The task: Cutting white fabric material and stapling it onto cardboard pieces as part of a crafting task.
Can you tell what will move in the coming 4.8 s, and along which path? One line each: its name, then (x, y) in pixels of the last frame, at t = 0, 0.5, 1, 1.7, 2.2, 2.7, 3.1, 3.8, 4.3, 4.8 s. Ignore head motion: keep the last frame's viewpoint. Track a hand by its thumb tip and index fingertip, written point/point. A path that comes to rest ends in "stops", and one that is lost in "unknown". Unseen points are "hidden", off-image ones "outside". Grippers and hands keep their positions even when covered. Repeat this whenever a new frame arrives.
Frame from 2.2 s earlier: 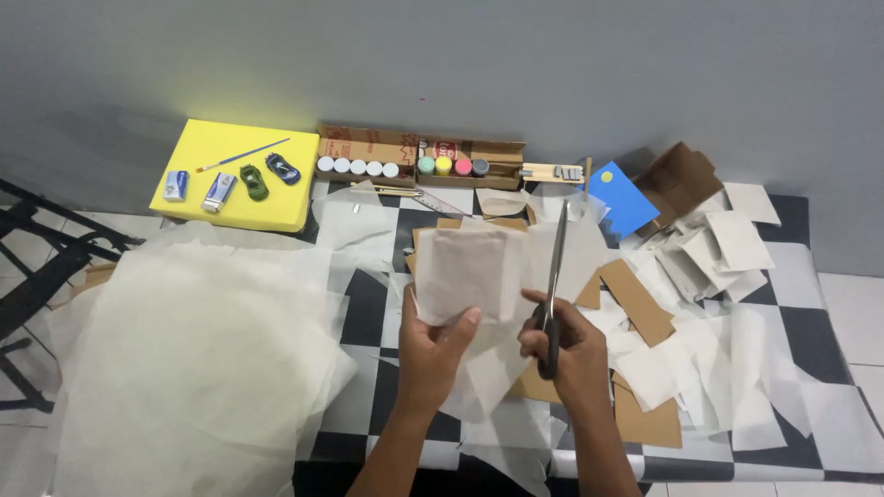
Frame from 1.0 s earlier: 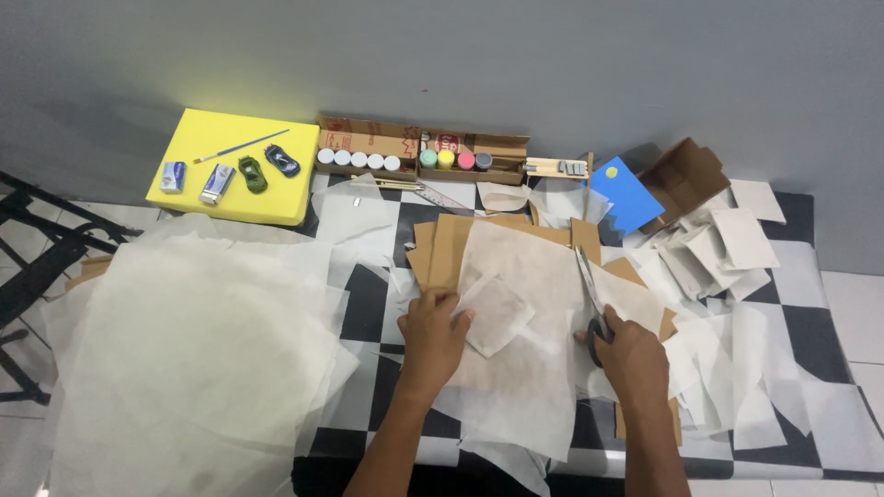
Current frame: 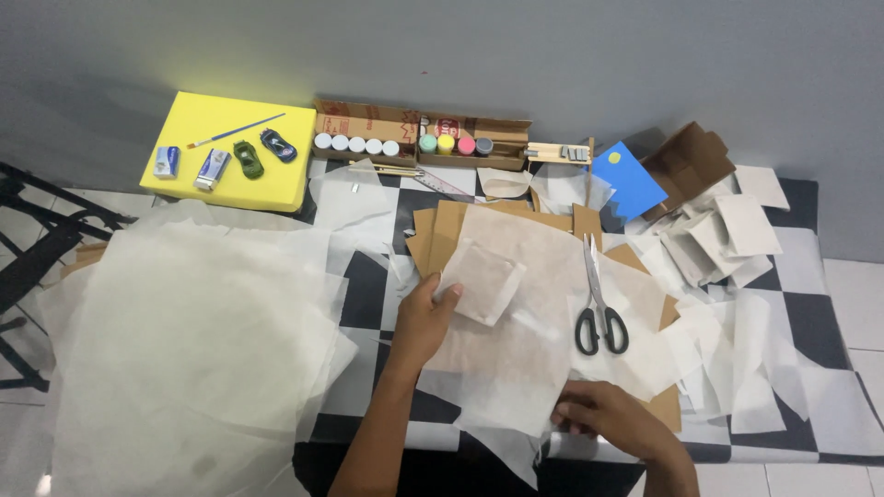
fabric-covered cardboard square with red printed back: (482, 283) (475, 277) (462, 294) (510, 260) (497, 257) (504, 263) (501, 267) (502, 271) (520, 258) (497, 256)
small purple stapler: hidden hidden (529, 401) (569, 263) (562, 265) (563, 276) (565, 280) (564, 278) (563, 287) (503, 304)
large white fabric sheet: (508, 320) (520, 270) (509, 279) (494, 299) stops
left hand: (458, 283)/(459, 282) (452, 280)/(456, 277) (439, 297)/(441, 301) (487, 264)/(492, 261) (490, 268)/(486, 252) (505, 275)/(497, 257) (501, 278)/(497, 269) (503, 280)/(499, 268) (502, 275)/(471, 236) (509, 273)/(500, 283)
right hand: (563, 408)/(557, 424) (551, 356)/(553, 332) (541, 416)/(528, 404) (538, 258)/(538, 261) (536, 261)/(535, 267) (522, 267)/(531, 264) (535, 282)/(532, 273) (532, 281)/(532, 274) (530, 276)/(540, 279) (507, 279)/(506, 278)

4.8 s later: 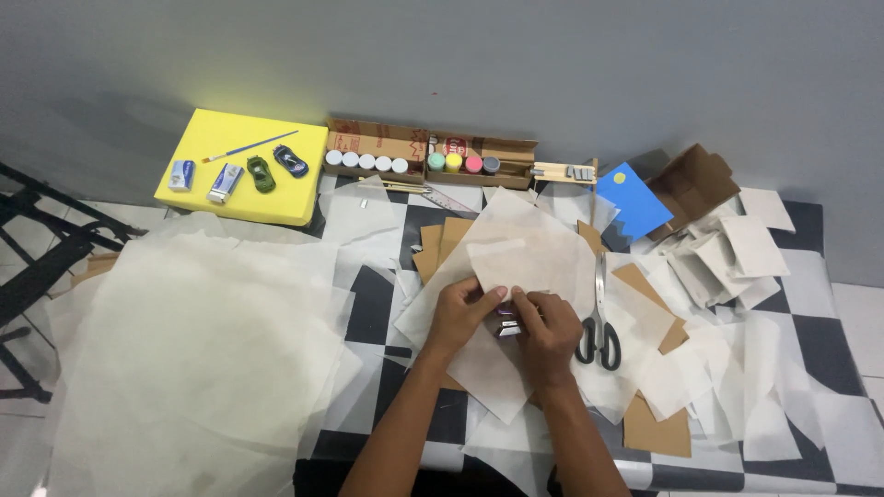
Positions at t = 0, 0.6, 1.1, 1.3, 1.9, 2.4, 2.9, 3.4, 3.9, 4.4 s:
fabric-covered cardboard square with red printed back: (503, 269) (490, 253) (509, 266) (512, 267) (512, 266) (512, 268) (484, 266) (506, 298) (502, 270) (496, 267)
small purple stapler: (508, 318) (530, 288) (518, 296) (519, 297) (521, 297) (519, 294) (562, 290) stops
left hand: (515, 286)/(505, 297) (496, 281)/(498, 284) (506, 293)/(499, 291) (506, 293)/(498, 286) (509, 291)/(505, 292) (505, 288)/(504, 279) (481, 284)/(463, 254) (487, 292)/(472, 256) (502, 292)/(477, 259) (496, 289)/(468, 264)
right hand: (513, 293)/(512, 292) (520, 292)/(523, 273) (507, 304)/(516, 285) (506, 305)/(516, 284) (514, 302)/(518, 284) (516, 299)/(520, 285) (585, 276)/(554, 266) (528, 296)/(534, 290) (528, 292)/(537, 288) (522, 292)/(537, 296)

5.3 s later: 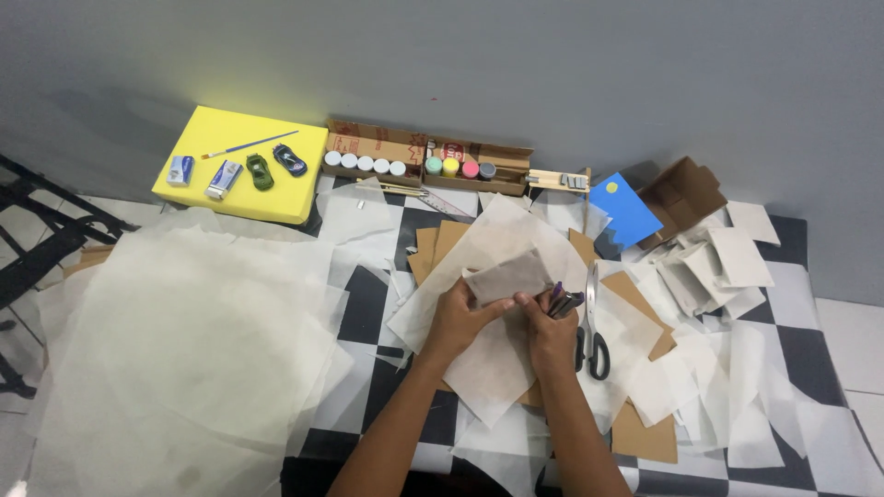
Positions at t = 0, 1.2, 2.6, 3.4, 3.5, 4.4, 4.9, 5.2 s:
fabric-covered cardboard square with red printed back: (507, 279) (493, 274) (490, 281) (473, 269) (472, 271) (463, 261) (475, 269) (519, 289)
black-handled scissors: (591, 329) (591, 329) (591, 329) (591, 329) (591, 329) (591, 329) (587, 332) (622, 331)
small purple stapler: (564, 301) (495, 293) (494, 293) (489, 314) (487, 317) (614, 343) stops
left hand: (519, 304)/(492, 277) (498, 300)/(484, 283) (507, 304)/(489, 279) (470, 278)/(461, 262) (468, 279)/(462, 263) (460, 279)/(453, 258) (469, 281)/(464, 266) (515, 298)/(511, 282)
right hand: (518, 294)/(540, 308) (505, 303)/(509, 288) (501, 301)/(504, 297) (495, 320)/(511, 294) (490, 327)/(508, 296) (608, 342)/(627, 320) (587, 351)/(592, 334) (621, 362)/(626, 331)

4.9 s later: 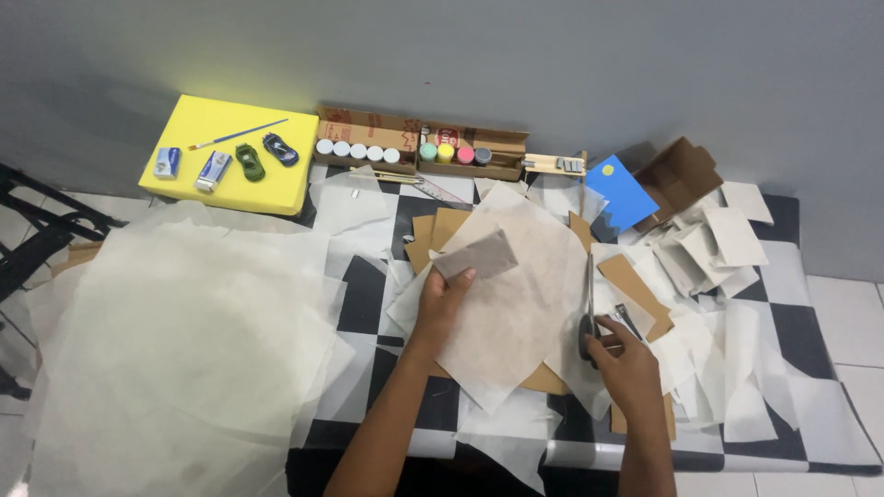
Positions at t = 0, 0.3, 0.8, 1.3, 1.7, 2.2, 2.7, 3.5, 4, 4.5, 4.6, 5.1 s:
fabric-covered cardboard square with red printed back: (477, 258) (522, 278) (487, 286) (436, 267) (484, 307) (511, 311) (541, 289) (583, 296) (536, 336) (533, 319) (524, 317) (524, 313)
black-handled scissors: (590, 319) (626, 318) (627, 316) (564, 303) (565, 283) stops
white fabric piece: (594, 331) (594, 331) (448, 265) (423, 257) (455, 277) (455, 277) (455, 277) (455, 275) (448, 283) stops
left hand: (471, 271)/(466, 256) (519, 287)/(513, 271) (484, 293)/(477, 278) (424, 273)/(428, 262) (470, 314)/(478, 308) (455, 352)/(450, 337) (475, 347)/(474, 328) (447, 345)/(452, 314) (414, 346)/(414, 314) (465, 341)/(449, 316) (490, 352)/(476, 327) (500, 350)/(512, 324)
right hand: (589, 338)/(594, 321) (624, 348)/(627, 318) (617, 347)/(629, 316) (569, 338)/(577, 313) (516, 331)/(527, 295) (542, 314)/(544, 295) (559, 315)/(567, 313) (584, 327)/(609, 300) (545, 343)/(537, 343) (546, 327)/(540, 321) (537, 329)/(534, 318) (548, 330)/(527, 323)

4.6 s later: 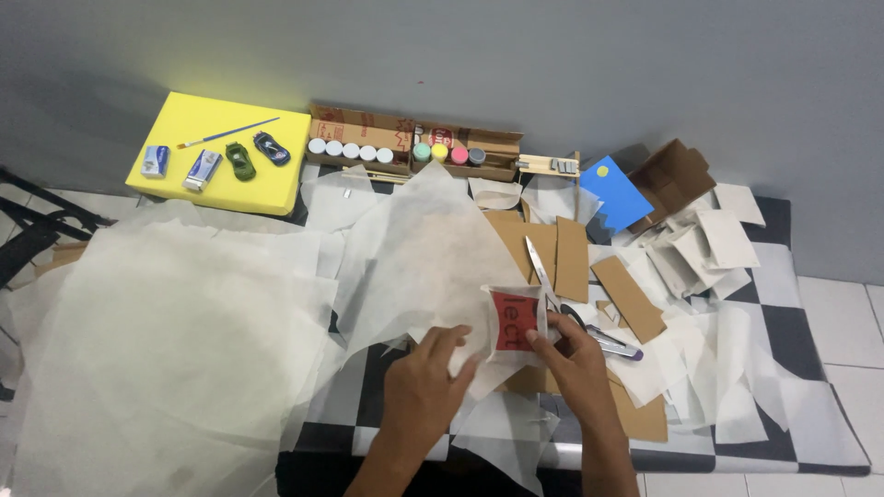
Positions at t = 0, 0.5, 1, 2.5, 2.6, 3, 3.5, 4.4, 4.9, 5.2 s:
fabric-covered cardboard square with red printed back: (517, 320) (516, 317) (479, 317) (507, 332) (508, 330) (511, 325) (505, 320) (499, 322) stops
white fabric piece: (435, 283) (439, 284) (458, 283) (496, 363) (497, 362) (500, 360) (495, 355) (489, 356) (484, 361) (488, 365)
left hand: (481, 356)/(468, 331) (491, 355)/(503, 328) (485, 325)/(482, 281) (497, 339)/(484, 315) (497, 343)/(493, 334) (492, 342)/(493, 308) (490, 331)/(491, 307) (483, 330)/(485, 309) (484, 333)/(487, 311) (482, 338)/(487, 319)
right hand: (530, 332)/(527, 321) (540, 333)/(519, 326) (536, 339)/(560, 318) (530, 332)/(537, 305) (528, 331)/(536, 304) (526, 325)/(532, 301) (524, 314)/(524, 287) (534, 292)/(530, 274) (507, 315)/(502, 308) (508, 321)/(503, 310)

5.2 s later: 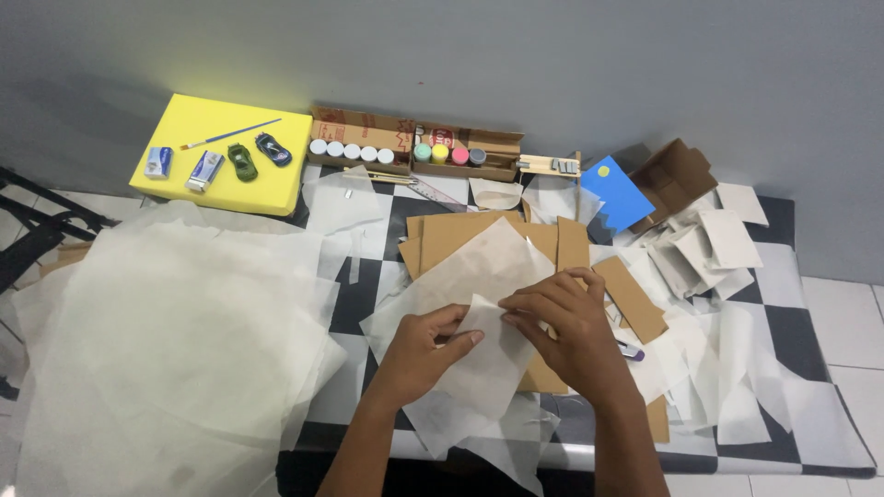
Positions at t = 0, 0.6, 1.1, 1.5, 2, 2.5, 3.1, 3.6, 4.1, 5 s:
fabric-covered cardboard square with red printed back: (492, 323) (494, 331) (487, 336) (481, 306) (485, 295) (486, 255) (486, 277) (489, 281) (504, 271) (480, 251)
small purple stapler: (628, 351) (628, 351) (628, 351) (628, 351) (628, 351) (628, 351) (628, 351) (603, 337) (599, 288) (460, 239)
white fabric piece: (486, 362) (488, 366) (487, 370) (503, 321) (486, 276) (474, 254) (481, 263) (486, 322) (500, 316) (492, 308)
left hand: (480, 334)/(485, 315) (485, 345)/(494, 324) (489, 341)/(494, 326) (488, 335)/(487, 332) (495, 332)/(499, 339) (488, 319)/(473, 336) (490, 314)/(491, 321) (462, 295)/(460, 286) (483, 283)/(478, 274) (475, 261)/(470, 251)
right hand: (506, 318)/(500, 306) (503, 342)/(499, 334) (505, 331)/(505, 331) (526, 329)/(536, 347) (509, 330)/(518, 350) (501, 297)/(503, 317) (504, 309)/(502, 321) (576, 351)/(593, 319) (589, 304)/(600, 277) (491, 268)/(481, 239)

